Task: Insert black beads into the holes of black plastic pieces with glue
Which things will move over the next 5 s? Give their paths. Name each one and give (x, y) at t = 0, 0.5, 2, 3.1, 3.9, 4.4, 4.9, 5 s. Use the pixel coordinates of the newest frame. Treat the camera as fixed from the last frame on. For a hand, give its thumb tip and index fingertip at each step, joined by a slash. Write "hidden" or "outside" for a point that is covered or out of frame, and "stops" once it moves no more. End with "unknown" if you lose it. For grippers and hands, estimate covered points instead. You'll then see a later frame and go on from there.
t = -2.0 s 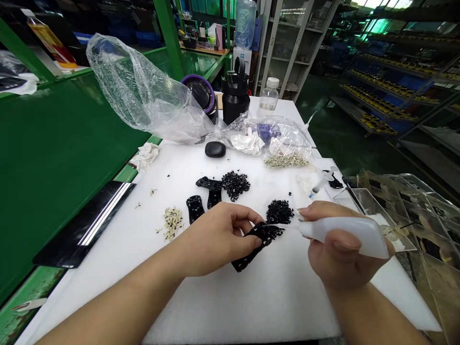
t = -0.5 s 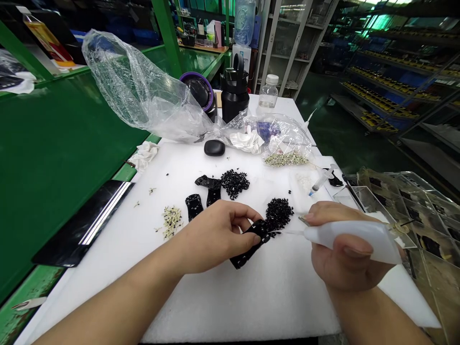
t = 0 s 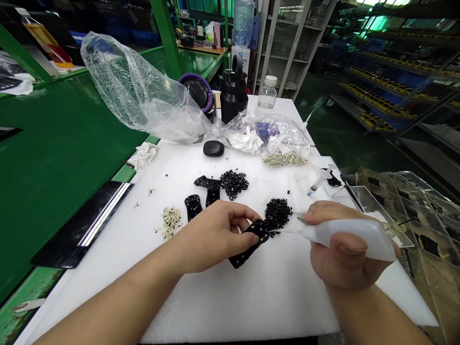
black plastic piece with holes: (248, 244) (227, 207) (237, 225) (239, 224) (242, 215) (243, 213) (243, 216) (242, 218)
white glue bottle: (349, 237) (344, 180) (256, 192) stops
left hand: (262, 238)/(262, 234) (244, 202)/(239, 196) (248, 222)/(249, 220) (251, 220)/(254, 216) (247, 216)/(263, 207) (242, 217)/(260, 209) (242, 221)/(258, 221) (242, 222)/(259, 221)
right hand: (338, 238)/(332, 224) (326, 182)/(314, 169) (269, 232)/(263, 238) (268, 210)/(269, 202) (258, 223)/(261, 212) (252, 219)/(258, 205) (257, 225)/(263, 213) (256, 226)/(262, 213)

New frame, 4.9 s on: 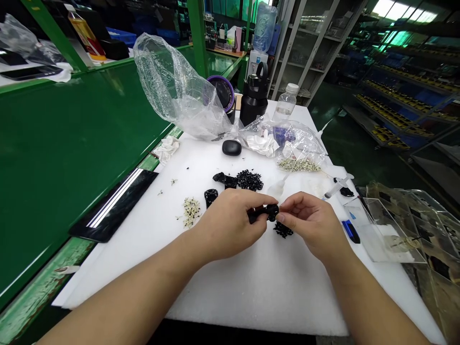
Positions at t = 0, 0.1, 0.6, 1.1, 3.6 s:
thin metal needle tool: (404, 241) (404, 241) (404, 241) (404, 241) (395, 267)
small black bead: (278, 211) (278, 211) (274, 219) (270, 224) hidden
left hand: (263, 215)/(278, 217) (263, 216)/(279, 218) (268, 219)/(284, 219) (267, 223)/(269, 222) (269, 216)/(266, 215)
right hand: (275, 222)/(281, 211) (274, 222)/(281, 211) (271, 227)/(274, 227) (268, 231)/(271, 232) (420, 278)/(447, 284)

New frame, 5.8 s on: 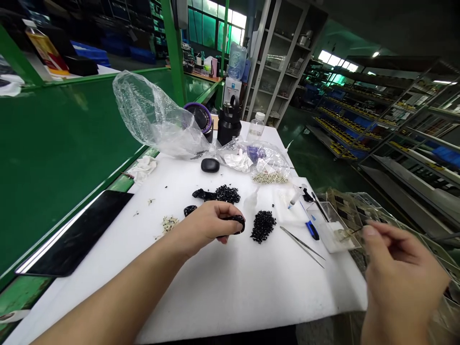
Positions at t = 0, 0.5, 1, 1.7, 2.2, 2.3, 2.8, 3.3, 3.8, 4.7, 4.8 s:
black plastic piece with holes: (234, 222) (237, 227) (238, 229) (239, 232) (239, 233) (239, 234) (239, 234) (238, 231) stops
left hand: (246, 228)/(245, 227) (249, 236)/(249, 233) (248, 235)/(250, 235) (241, 239)/(248, 237) (243, 239)/(244, 239) (243, 238)/(243, 240) (242, 241)/(242, 243) (241, 238)/(241, 241) (242, 235)/(248, 238) (240, 234)/(244, 240) (241, 232)/(244, 238)

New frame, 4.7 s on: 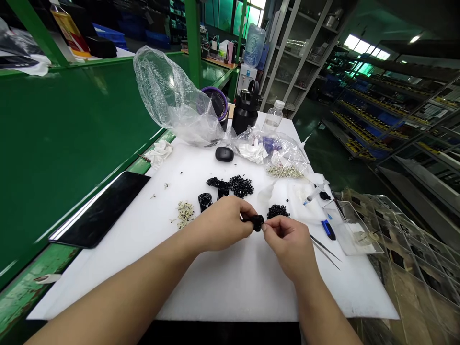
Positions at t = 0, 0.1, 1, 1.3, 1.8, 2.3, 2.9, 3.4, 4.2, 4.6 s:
black plastic piece with holes: (253, 221) (254, 220) (244, 207) (192, 154) (168, 150) (188, 160) (207, 167) (241, 201) (243, 204) (243, 205)
small black bead: hidden hidden hidden hidden hidden hidden (241, 212) (263, 198) (261, 201) (258, 201)
left hand: (256, 225)/(259, 232) (257, 223)/(259, 229) (254, 202)/(253, 205) (197, 147)/(195, 146) (172, 141)/(173, 140) (196, 150)/(196, 150) (216, 164)/(216, 164) (246, 202)/(251, 195) (246, 206)/(251, 201) (247, 206)/(251, 203)
right hand: (263, 228)/(264, 233) (265, 225)/(263, 231) (284, 219)/(279, 228) (248, 232)/(238, 232) (220, 217)/(214, 222) (241, 202)/(237, 204) (247, 216)/(243, 218) (262, 202)/(263, 195) (263, 202)/(264, 199) (259, 202)/(257, 199)

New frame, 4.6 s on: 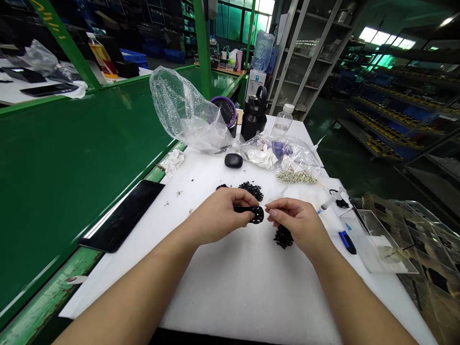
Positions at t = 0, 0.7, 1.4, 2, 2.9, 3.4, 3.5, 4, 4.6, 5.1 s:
small black bead: (267, 210) (263, 211) (265, 210) (264, 217) (261, 221) (263, 220) (263, 221) hidden hidden hidden
left hand: (256, 215)/(259, 212) (253, 215)/(261, 214) (254, 215)/(263, 212) (261, 220)/(263, 221) (255, 223)/(253, 225) (257, 223)/(257, 226) (259, 222)/(258, 226) (259, 221)/(259, 225) (259, 211)/(253, 216) (261, 214)/(256, 219)
right hand: (268, 211)/(266, 207) (261, 219)/(265, 209) (265, 213)/(267, 208) (263, 222)/(268, 217) (264, 224)/(261, 229) (266, 226)/(266, 230) (266, 226)/(267, 230) (277, 218)/(275, 225) (434, 253)/(433, 246) (414, 245)/(417, 251)

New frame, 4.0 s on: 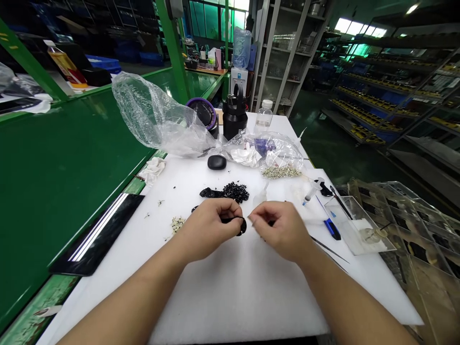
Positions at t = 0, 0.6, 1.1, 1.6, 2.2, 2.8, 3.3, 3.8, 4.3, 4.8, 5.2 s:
black plastic piece with holes: (236, 224) (234, 219) (231, 226) (232, 231) (236, 234) (232, 230) (222, 228) (233, 225) (233, 225) (235, 223) (236, 216)
thin metal needle tool: (377, 231) (377, 231) (382, 233) (335, 204) (275, 220) (440, 243) (376, 234) stops
left hand: (241, 222)/(241, 227) (241, 212)/(236, 218) (241, 215)/(237, 221) (243, 223)/(239, 227) (242, 228)/(241, 232) (245, 222)/(238, 228) (237, 217)/(234, 222) (240, 217)/(238, 221) (235, 223)/(240, 222) (238, 220)/(244, 216) (237, 212)/(242, 198)
right hand: (258, 218)/(256, 224) (405, 231)/(406, 225) (390, 225)/(394, 231) (360, 210)/(368, 209) (284, 220)/(281, 219) outside (393, 229)/(399, 216) (248, 212)/(247, 222) (246, 221)/(248, 231) (248, 218)/(249, 227) (249, 217)/(247, 219)

